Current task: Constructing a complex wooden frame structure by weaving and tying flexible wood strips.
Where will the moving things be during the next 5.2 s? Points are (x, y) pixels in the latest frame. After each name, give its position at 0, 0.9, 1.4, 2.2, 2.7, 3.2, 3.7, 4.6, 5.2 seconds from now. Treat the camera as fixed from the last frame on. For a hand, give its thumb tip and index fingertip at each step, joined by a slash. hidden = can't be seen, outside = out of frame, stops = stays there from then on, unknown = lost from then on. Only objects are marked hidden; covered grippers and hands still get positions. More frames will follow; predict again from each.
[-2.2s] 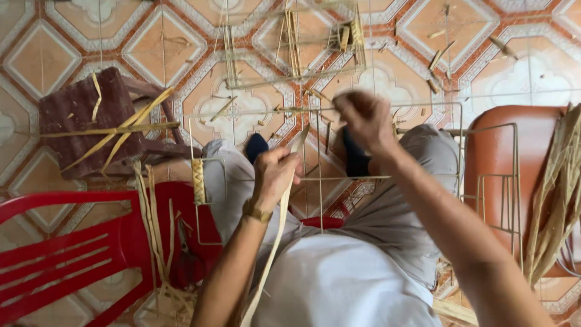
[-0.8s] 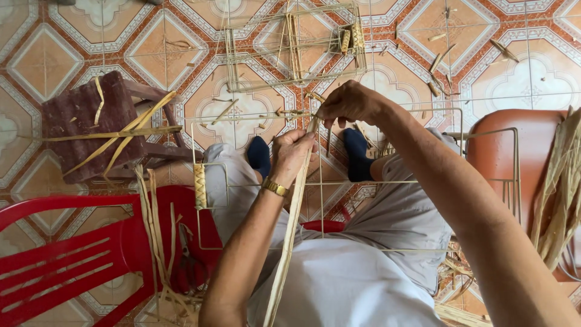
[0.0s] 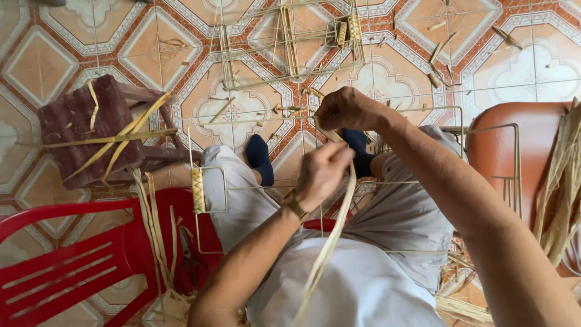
long pale flexible strip: (341, 218) (299, 180) (342, 173) (330, 177) (291, 178) (351, 197) (372, 173) (332, 157) (316, 203)
left hand: (345, 156)/(339, 160) (290, 147)/(286, 160) (358, 208)/(356, 212) (317, 124)/(323, 117) (292, 147)/(284, 158) (356, 219)/(353, 218) (322, 130)/(332, 135) (306, 168)/(294, 175) (319, 231)/(310, 238)
right hand: (321, 128)/(320, 122) (321, 117)/(325, 125) (324, 119)/(323, 113) (334, 164)/(349, 174) (332, 158)/(333, 162) (333, 166)/(333, 160) (339, 165)/(345, 169) (307, 138)/(294, 135) (312, 148)/(309, 145)

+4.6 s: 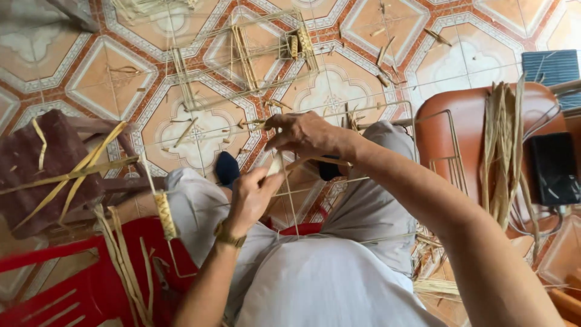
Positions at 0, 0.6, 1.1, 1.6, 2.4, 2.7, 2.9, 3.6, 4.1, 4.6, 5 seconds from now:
large rectangular wire frame: (290, 192) (292, 193) (293, 195) (294, 199) (296, 198) (292, 200) (295, 196) (270, 155) (259, 138) (281, 152) (282, 152)
long pale flexible strip: (304, 161) (295, 208) (309, 183) (279, 174) (283, 219) (328, 213) (336, 216) (296, 192) (293, 185) (257, 183) (257, 218)
left hand: (280, 175)/(270, 184) (301, 235)/(294, 244) (279, 173)/(276, 165) (278, 180)/(274, 184) (309, 213)/(307, 201) (314, 230)/(302, 221) (273, 196)/(263, 179) (282, 131)/(281, 145) (281, 141)/(275, 132) (270, 186)/(271, 187) (266, 223)/(272, 199)
right hand: (278, 146)/(264, 144) (284, 155)/(280, 152) (288, 167)/(278, 153) (291, 167)/(284, 162) (294, 177)/(287, 175) (291, 173)/(293, 167) (298, 153)/(306, 157) (289, 133)/(307, 133) (301, 150)/(316, 146) (310, 157)/(320, 145) (303, 158)/(310, 147)

